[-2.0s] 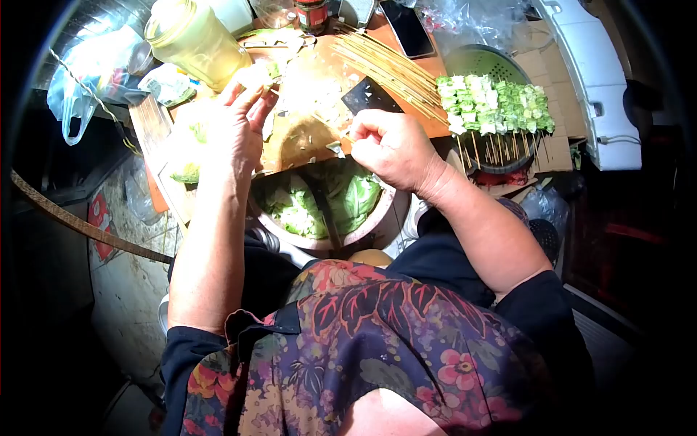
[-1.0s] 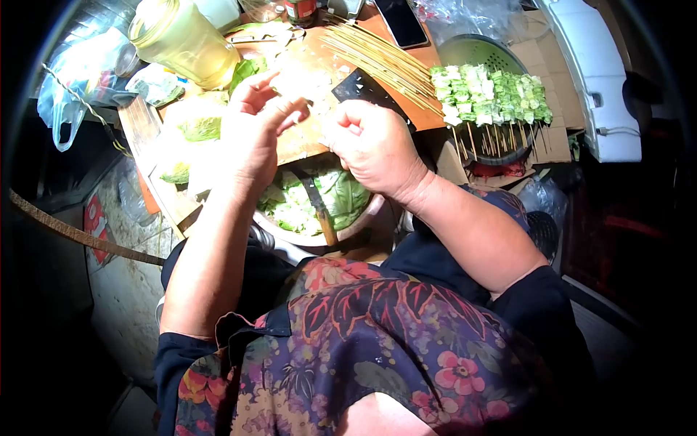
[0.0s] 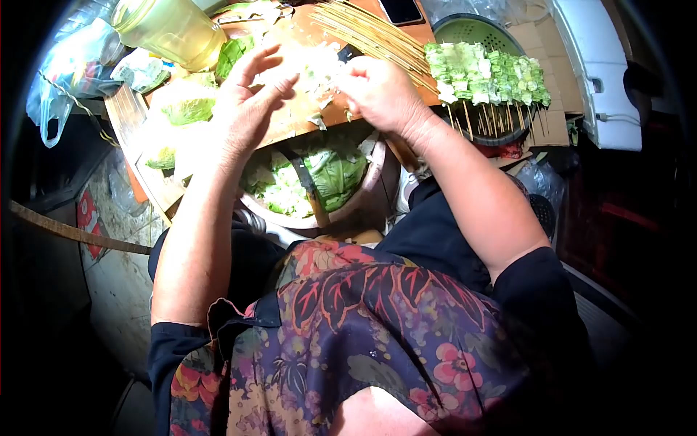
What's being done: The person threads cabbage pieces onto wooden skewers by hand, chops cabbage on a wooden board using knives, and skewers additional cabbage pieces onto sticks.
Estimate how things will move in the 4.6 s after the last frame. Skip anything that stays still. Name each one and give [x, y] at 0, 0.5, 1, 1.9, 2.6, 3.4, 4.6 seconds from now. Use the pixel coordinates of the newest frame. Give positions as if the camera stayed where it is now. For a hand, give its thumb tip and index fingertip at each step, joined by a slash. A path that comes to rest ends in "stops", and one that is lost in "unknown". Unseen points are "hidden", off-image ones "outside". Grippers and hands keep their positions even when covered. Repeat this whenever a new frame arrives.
cleaver with dark blade and wooden handle: [350, 54] [350, 54] [357, 90] [344, 89] [341, 69] stops
wooden skewer with pale cabbage pieces: [323, 63] [384, 60] stops
large pale cabbage wedge: [196, 147] [200, 151] [193, 153] [243, 133] [279, 106] [271, 113] [275, 115]
left hand: [292, 73]/[279, 48] [188, 141]/[175, 132] [192, 149]/[172, 146] [242, 125]/[237, 120] [281, 112]/[282, 130] [274, 122]/[264, 104] [272, 125]/[266, 109]
right hand: [337, 78]/[345, 91] [400, 83]/[408, 70] [386, 128]/[388, 91] [384, 124]/[372, 96] [302, 113]/[298, 86] [280, 117]/[280, 82] [289, 123]/[287, 92]

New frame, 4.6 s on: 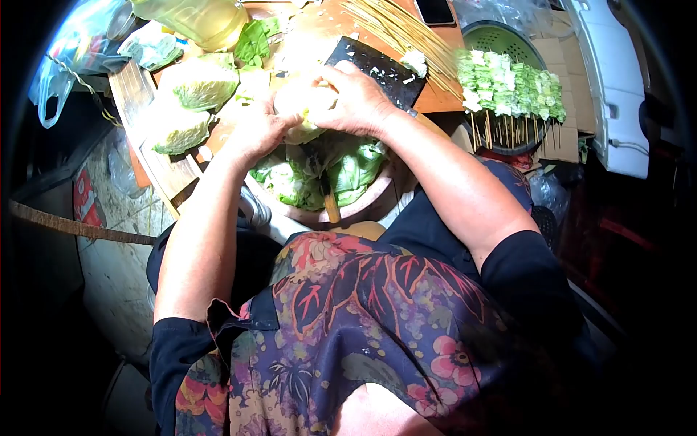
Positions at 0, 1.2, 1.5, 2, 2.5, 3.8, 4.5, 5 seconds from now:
cleaver with dark blade and wooden handle: [381, 76] [381, 76] [381, 76] [381, 76] [381, 76] [368, 69] [374, 76] [375, 93]
large pale cabbage wedge: [303, 107] [306, 107] [307, 107] [308, 106] [305, 117] [238, 106] stops
chunk of pale inner cabbage leaves: hidden [342, 86] [335, 92] [336, 95] [345, 104] [329, 100] [329, 91] [334, 92]
left hand: [296, 116]/[288, 98] [302, 113]/[291, 92] [304, 113]/[292, 92] [311, 106]/[289, 95] [319, 104]/[295, 88] [312, 104]/[296, 81] [325, 82]/[316, 83] [336, 74]/[328, 73]
right hand: [315, 117]/[315, 83] [342, 87]/[337, 70] [334, 88]/[334, 82] [340, 78]/[343, 70] [343, 99]/[350, 87] [381, 100]/[377, 74] [393, 125]/[390, 97] [397, 146]/[388, 123]

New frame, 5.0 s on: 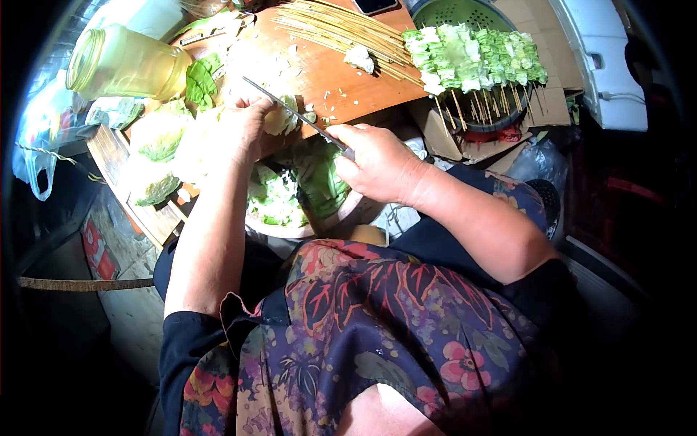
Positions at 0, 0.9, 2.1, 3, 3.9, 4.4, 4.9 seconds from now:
cleaver with dark blade and wooden handle: [296, 114] [284, 110] [284, 110] [294, 116] [269, 127] [267, 128] [257, 118]
chunk of pale inner cabbage leaves: [278, 114] [276, 123] [262, 119] stops
left hand: [275, 96]/[268, 97] [275, 115]/[264, 110] [249, 127]/[242, 128] [255, 130]/[250, 127] [260, 119]/[257, 132] [254, 115]/[262, 132] [261, 123]/[265, 134]
right hand: [342, 158]/[332, 135] [326, 143]/[312, 120] [341, 106]/[321, 96] [351, 126]/[337, 119] [321, 174]/[323, 160] [317, 180]/[318, 157] [304, 165]/[306, 151]

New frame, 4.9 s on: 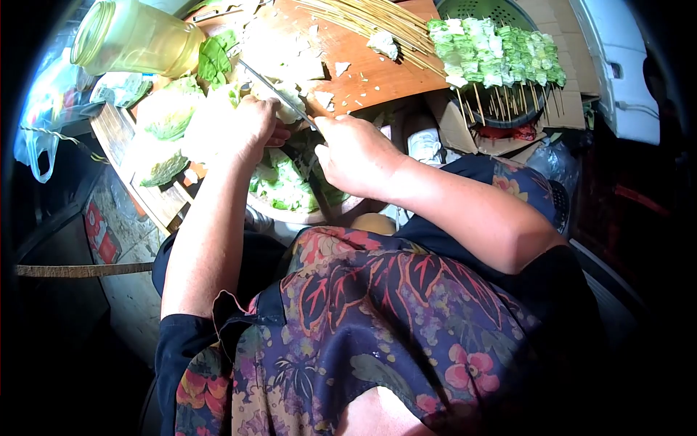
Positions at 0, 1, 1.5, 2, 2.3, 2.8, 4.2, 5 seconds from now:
cleaver with dark blade and wooden handle: [279, 96] [297, 81] [306, 80] [308, 78] [303, 81] [295, 94] [317, 161] [329, 162]
chunk of pale inner cabbage leaves: [279, 105] [284, 82] [288, 80] [288, 78] [279, 88] [276, 92] hidden hidden
small cut cabbage piece: hidden hidden hidden hidden hidden hidden [239, 59] [256, 72]
left hand: [277, 103]/[280, 115] [276, 84]/[266, 94] [282, 82]/[270, 82] [279, 80]/[270, 79] [271, 87]/[272, 88] [268, 84]/[269, 94] [221, 57]/[229, 51] [248, 71]/[253, 71]
right hand: [323, 148]/[326, 135] [343, 132]/[342, 110] [353, 130]/[354, 112] [348, 122]/[347, 109] [346, 136]/[340, 110] [353, 138]/[351, 132] [377, 177]/[367, 165] [397, 62]/[404, 62]

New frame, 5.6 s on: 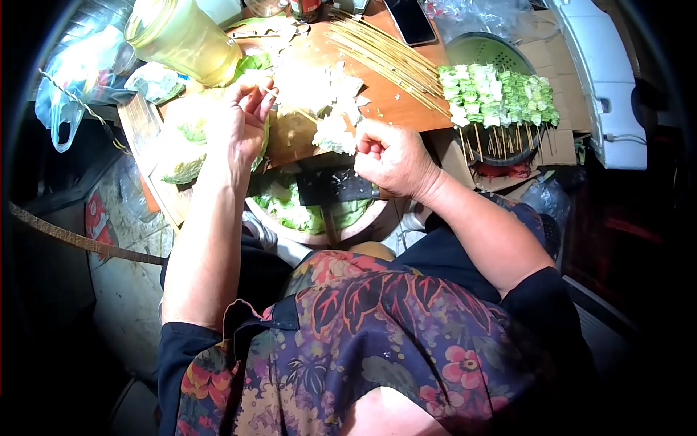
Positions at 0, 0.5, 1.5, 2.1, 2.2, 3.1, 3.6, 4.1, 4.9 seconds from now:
wooden skewer with pale cabbage pieces: [332, 133] [335, 133] [352, 114] [370, 105] [370, 105] [342, 122] [357, 112] [403, 74] [417, 63]
small cut cabbage piece: [257, 81] [257, 76] [321, 98] hidden hidden hidden hidden hidden hidden
left hand: [247, 84]/[253, 82] [253, 80]/[243, 73] [306, 92]/[315, 78] [321, 111]/[308, 107] [320, 108]/[307, 100] [264, 67]/[266, 69] [316, 86]/[322, 76] [324, 73]/[324, 69] [359, 97]/[351, 86]
right hand: [362, 157]/[369, 154] [363, 161]/[370, 159] [372, 141]/[379, 141] [386, 133]/[393, 138] [386, 134]/[394, 137] [370, 158]/[375, 158] [373, 149]/[382, 152] [417, 114]/[419, 121] [429, 105]/[426, 110]

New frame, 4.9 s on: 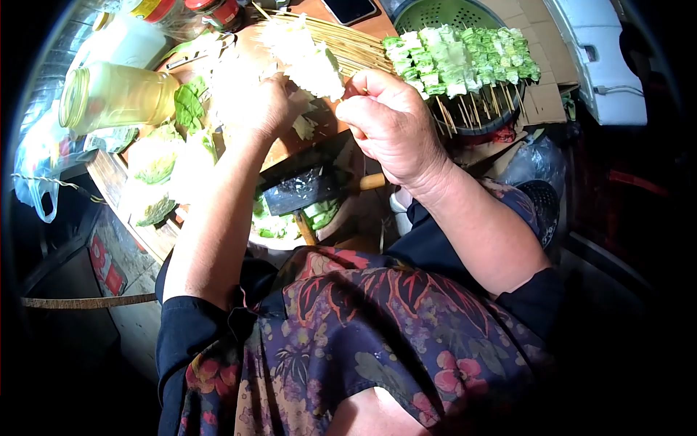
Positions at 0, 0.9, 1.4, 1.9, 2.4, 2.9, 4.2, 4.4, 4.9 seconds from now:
wooden skewer with pale cabbage pieces: [309, 63] [258, 138] [245, 181] [237, 181] [242, 159] [287, 107] [295, 93] stops
left hand: [300, 95]/[292, 85] [177, 94]/[180, 89] [157, 131]/[156, 118] [170, 137]/[163, 122] [178, 141]/[177, 115] [197, 145]/[181, 117] [206, 167]/[196, 150] [184, 169]/[167, 154] [187, 177]/[168, 167]
right hand: [342, 105]/[342, 112] [303, 172]/[310, 171] [293, 205]/[294, 200] [279, 212]/[285, 207] [283, 189]/[290, 184] [317, 131]/[323, 123] [301, 146]/[301, 139] [301, 154]/[298, 145] [332, 176]/[324, 165]

